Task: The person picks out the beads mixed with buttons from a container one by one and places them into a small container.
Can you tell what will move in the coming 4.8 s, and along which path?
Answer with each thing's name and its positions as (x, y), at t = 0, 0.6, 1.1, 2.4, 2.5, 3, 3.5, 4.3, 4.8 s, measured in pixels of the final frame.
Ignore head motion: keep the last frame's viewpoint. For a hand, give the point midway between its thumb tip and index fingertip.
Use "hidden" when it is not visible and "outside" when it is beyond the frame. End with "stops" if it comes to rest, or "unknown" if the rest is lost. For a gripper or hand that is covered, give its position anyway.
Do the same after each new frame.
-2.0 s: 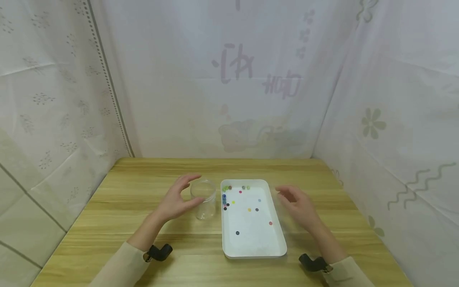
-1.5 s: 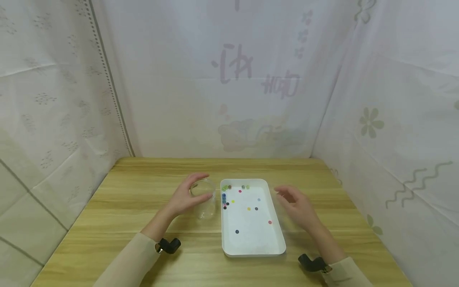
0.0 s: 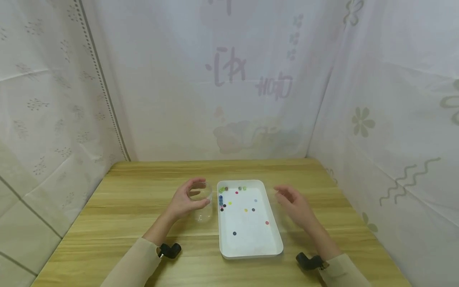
right hand: (285, 192) (285, 188) (287, 178) (260, 166) (257, 167) (248, 170) (244, 175) (238, 179) (234, 185)

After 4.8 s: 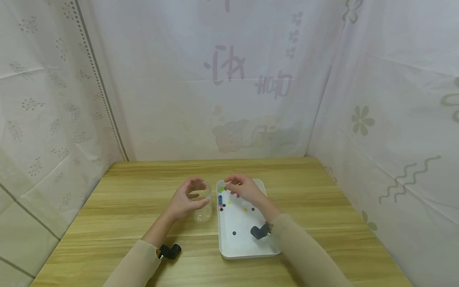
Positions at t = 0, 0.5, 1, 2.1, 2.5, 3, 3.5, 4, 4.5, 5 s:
dark blue bead: (219, 197) (219, 197) (219, 197) (219, 197) (219, 197) (220, 196) (220, 196) (221, 195) (222, 193) (225, 187)
right hand: (233, 185) (231, 191) (229, 195) (229, 197) (228, 198) (228, 198) (228, 198) (228, 197) (229, 195) (233, 188)

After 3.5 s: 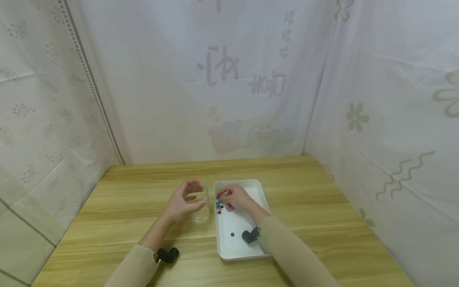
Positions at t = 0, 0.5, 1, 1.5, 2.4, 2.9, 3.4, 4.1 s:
dark blue bead: (217, 196) (218, 195) (220, 193) (222, 188) (221, 182) (219, 180) (216, 179) (207, 180)
right hand: (226, 199) (225, 198) (227, 195) (230, 188) (228, 183) (227, 182) (224, 181) (214, 182)

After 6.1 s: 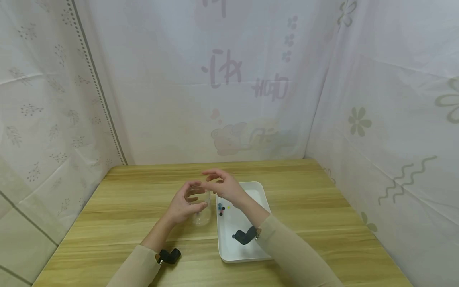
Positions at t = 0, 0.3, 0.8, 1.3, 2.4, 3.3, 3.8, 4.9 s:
right hand: (209, 179) (218, 176) (230, 176) (232, 178) (229, 195) (228, 203) stops

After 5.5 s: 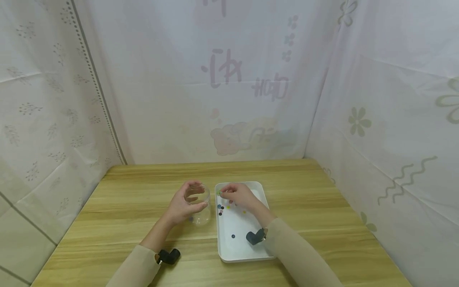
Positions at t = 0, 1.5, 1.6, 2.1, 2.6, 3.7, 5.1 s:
gray-blue bead: (222, 192) (202, 182) (200, 181) (197, 183) (194, 184) hidden hidden
right hand: (228, 195) (211, 183) (209, 183) (206, 184) (202, 185) (214, 174) (231, 187)

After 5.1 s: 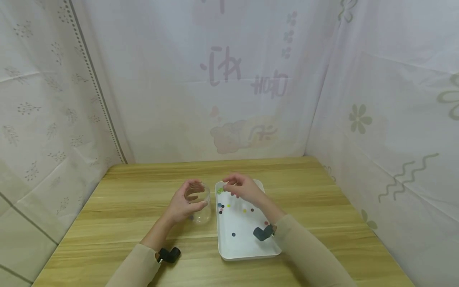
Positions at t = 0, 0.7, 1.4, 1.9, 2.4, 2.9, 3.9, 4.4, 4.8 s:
blue bead: (219, 205) (219, 205) (219, 205) (219, 205) (220, 204) (219, 204) (222, 195) (225, 187) (225, 184)
right hand: (231, 185) (227, 193) (227, 202) (227, 205) (228, 207) (228, 206) (228, 199) (231, 190) (232, 186)

